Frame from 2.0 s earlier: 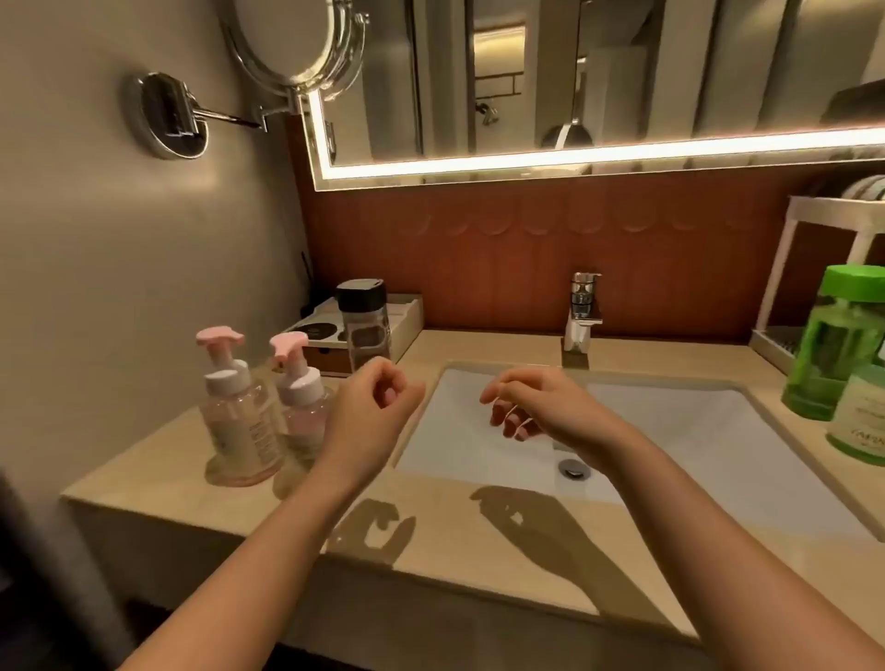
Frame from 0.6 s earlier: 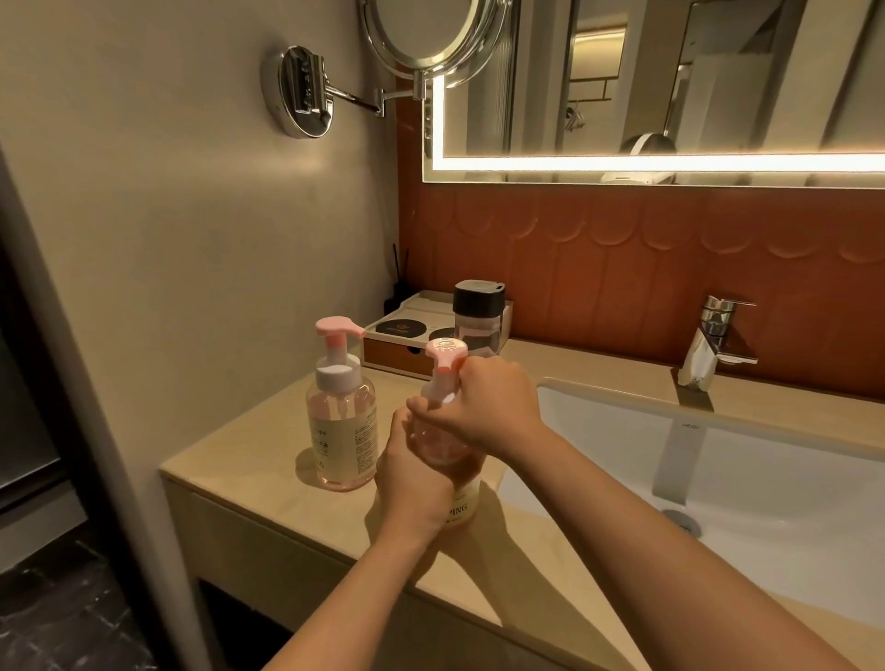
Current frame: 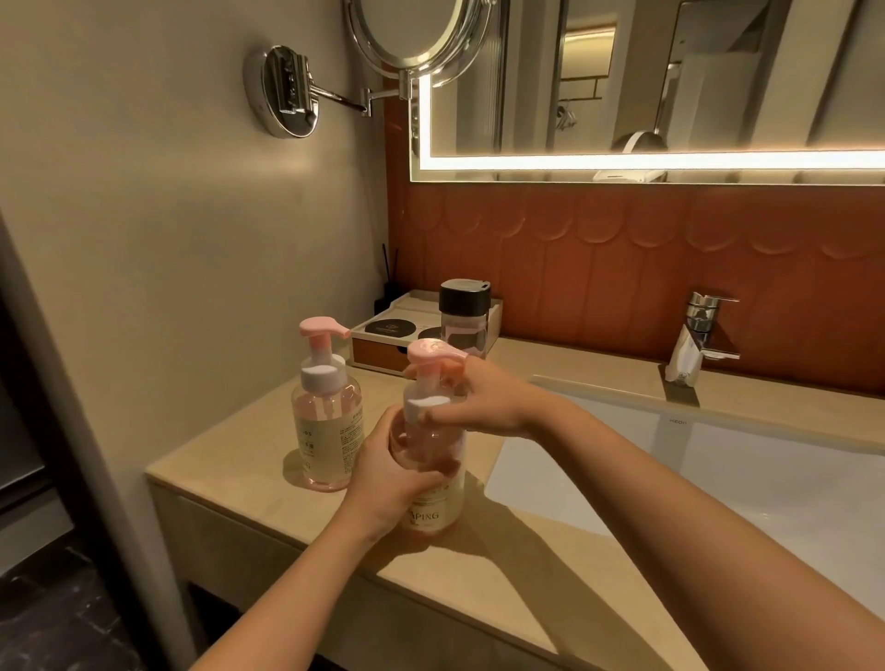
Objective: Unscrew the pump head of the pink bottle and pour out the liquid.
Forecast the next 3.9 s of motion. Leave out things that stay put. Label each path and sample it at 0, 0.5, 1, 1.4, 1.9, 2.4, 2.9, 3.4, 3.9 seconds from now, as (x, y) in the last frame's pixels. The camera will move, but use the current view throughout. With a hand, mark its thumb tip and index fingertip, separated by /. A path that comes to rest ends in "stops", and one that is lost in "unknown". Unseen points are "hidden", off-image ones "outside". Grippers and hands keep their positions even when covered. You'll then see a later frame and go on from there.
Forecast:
pink pump head: (431, 379) (428, 377) (426, 377) (426, 377) (425, 377) (424, 375) (430, 367) (480, 327) (524, 327)
right hand: (409, 412)/(404, 386) (399, 415)/(412, 385) (398, 409)/(410, 373) (395, 406)/(417, 365) (387, 413)/(414, 374) (413, 413)/(410, 368) (396, 397)/(414, 362) (449, 337)/(469, 327) (503, 317)/(519, 325)

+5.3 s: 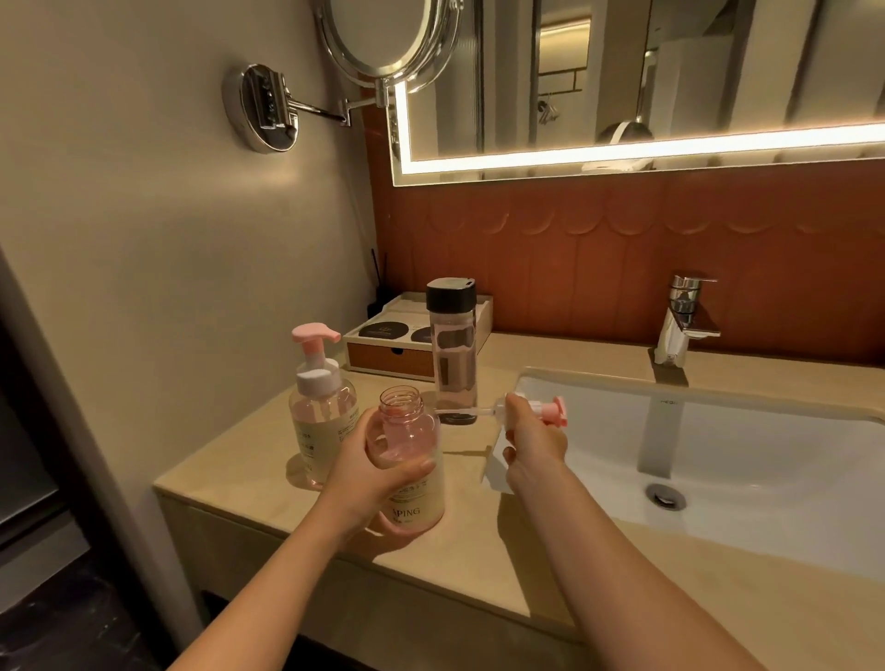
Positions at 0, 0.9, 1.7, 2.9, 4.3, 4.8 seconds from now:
pink soap bottle: (408, 470) (397, 467) (395, 465) (381, 423) stops
pink pump head: (532, 411) (510, 393) (453, 427) (465, 445) stops
pink soap bottle: (324, 433) (324, 433) (324, 433) (326, 446) (397, 476) (438, 513)
pink pump head: (315, 357) (315, 357) (315, 357) (319, 363) (438, 354) (471, 364)
left hand: (434, 458)/(407, 409) (427, 458)/(397, 404) (433, 456)/(377, 396) (356, 436)/(322, 394) (444, 471)/(401, 397) (481, 507)/(463, 424)
right hand: (503, 397)/(525, 414) (486, 381)/(529, 371) (437, 430)/(451, 423) (376, 433)/(394, 354) (366, 386)/(409, 370) (414, 399)/(437, 369)

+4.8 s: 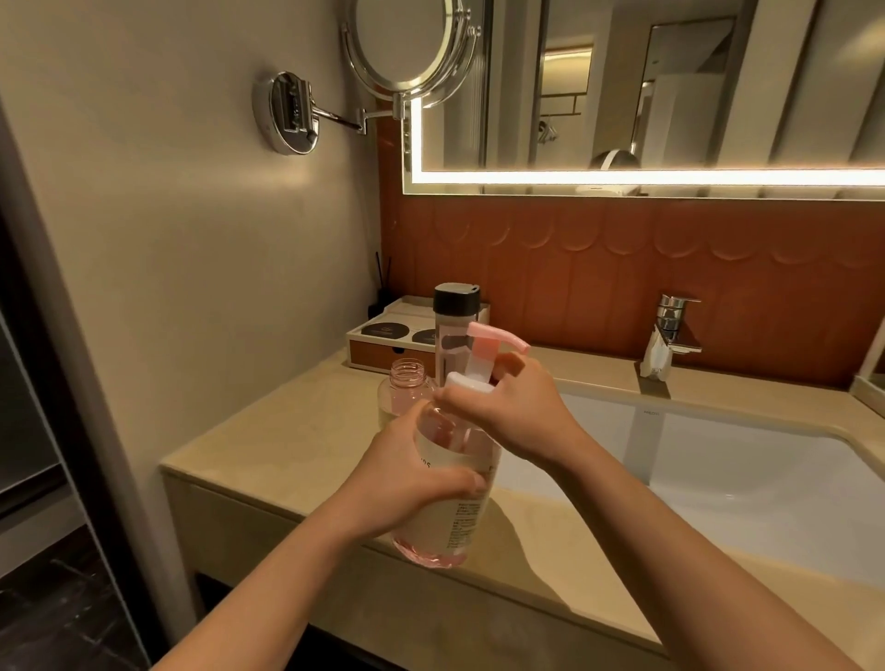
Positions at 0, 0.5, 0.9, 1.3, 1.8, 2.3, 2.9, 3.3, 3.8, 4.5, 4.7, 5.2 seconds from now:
pink soap bottle: (447, 491) (465, 509) (454, 466) (464, 484) (427, 472) (358, 451) (328, 431) (326, 425) (322, 429) (271, 423) stops
pink pump head: (481, 360) (486, 351) (479, 341) (493, 363) (448, 356) (371, 342) (379, 301) (412, 297) (432, 298) (312, 435) (324, 449) (326, 461)
left hand: (487, 485)/(470, 415) (502, 495)/(494, 432) (500, 455)/(464, 394) (514, 474)/(471, 404) (463, 467)/(424, 404) (393, 449)/(362, 391) (367, 428)/(325, 371) (360, 420)/(320, 368) (355, 429)/(316, 379) (299, 434)/(277, 385) stops
right hand: (429, 388)/(450, 363) (446, 398)/(438, 376) (465, 363)/(482, 363) (461, 398)/(464, 372) (403, 387)/(426, 383) (332, 365)/(355, 352) (338, 313)/(356, 305) (380, 288)/(398, 283) (402, 282)/(424, 287) (312, 443)/(298, 393) (320, 461)/(311, 414) (304, 471)/(317, 421)

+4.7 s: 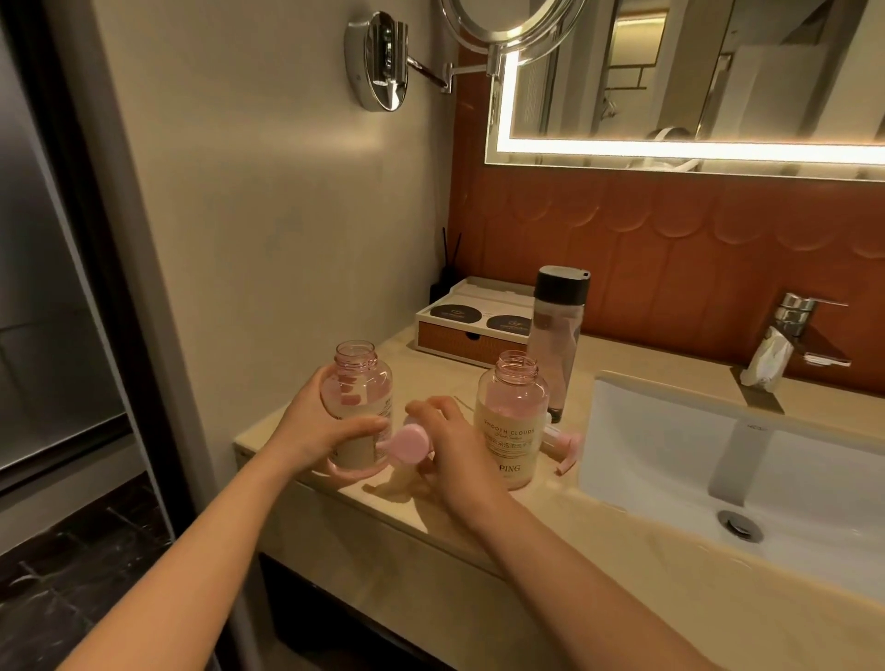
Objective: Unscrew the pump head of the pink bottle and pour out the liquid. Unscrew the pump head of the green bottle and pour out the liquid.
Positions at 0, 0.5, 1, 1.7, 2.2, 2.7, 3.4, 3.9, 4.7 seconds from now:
pink soap bottle: (355, 412) (361, 414) (391, 410) (400, 356) stops
pink pump head: (411, 443) (411, 456) (424, 469) (450, 451) stops
left hand: (394, 433)/(363, 368) (397, 432)/(364, 368) (425, 427)/(381, 375) (477, 322)/(436, 266) (568, 329)/(548, 306) (570, 328)/(571, 302) (568, 324)/(571, 310) (572, 330)/(567, 311) (570, 333)/(568, 311)
right hand: (410, 458)/(401, 405) (394, 468)/(403, 412) (428, 453)/(429, 424) (570, 322)/(559, 324) (550, 291)/(561, 250) (547, 296)/(545, 271) (521, 274)/(559, 283) (539, 287)/(531, 264) (526, 278)/(549, 273)

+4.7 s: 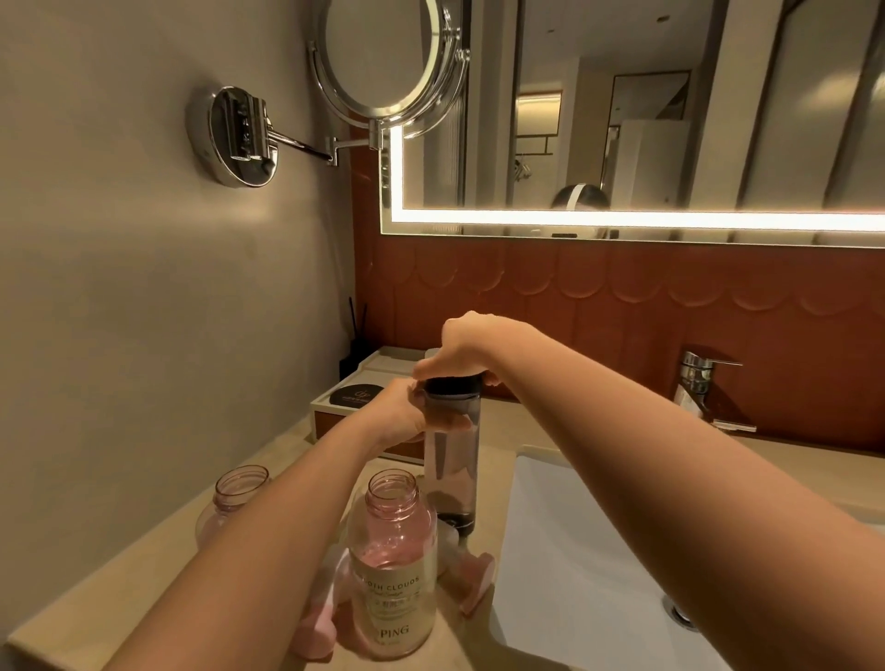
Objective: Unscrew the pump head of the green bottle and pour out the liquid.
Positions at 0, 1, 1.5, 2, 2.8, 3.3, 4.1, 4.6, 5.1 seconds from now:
tall clear bottle: (451, 461) (449, 455) (451, 454) (451, 454) (470, 472) (470, 472) hidden hidden hidden
black bottle cap: (451, 378) (474, 336) (508, 443) (495, 469) (493, 475) (493, 475) hidden hidden hidden
left hand: (467, 426)/(465, 399) (470, 426)/(462, 396) (474, 425)/(461, 393) (471, 425)/(457, 391) (659, 420)/(621, 379) outside outside outside outside
right hand: (408, 369)/(440, 357) (449, 334)/(459, 298) (490, 440)/(513, 424) (463, 490)/(493, 454) (672, 456)/(661, 460) outside outside outside outside

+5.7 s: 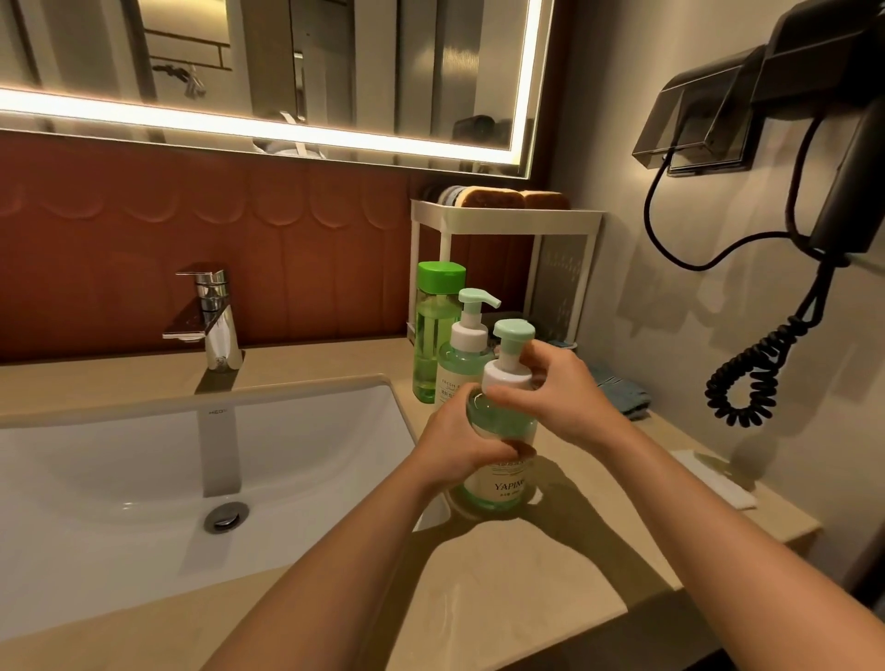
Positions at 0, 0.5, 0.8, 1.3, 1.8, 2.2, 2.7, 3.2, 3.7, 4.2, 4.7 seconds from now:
green pump head: (509, 354) (509, 357) (510, 354) (510, 353) (514, 352) (526, 321) (548, 294) (599, 328) (625, 332) (666, 361) (633, 394)
right hand: (479, 390)/(487, 347) (491, 393)/(488, 339) (478, 385)/(505, 382) (471, 381)/(504, 365) (484, 386)/(502, 371) (496, 360)/(496, 339) (516, 312)/(524, 302) (569, 319)/(571, 344) (588, 322)/(594, 332) (639, 345)/(640, 362) (590, 402)/(620, 390)

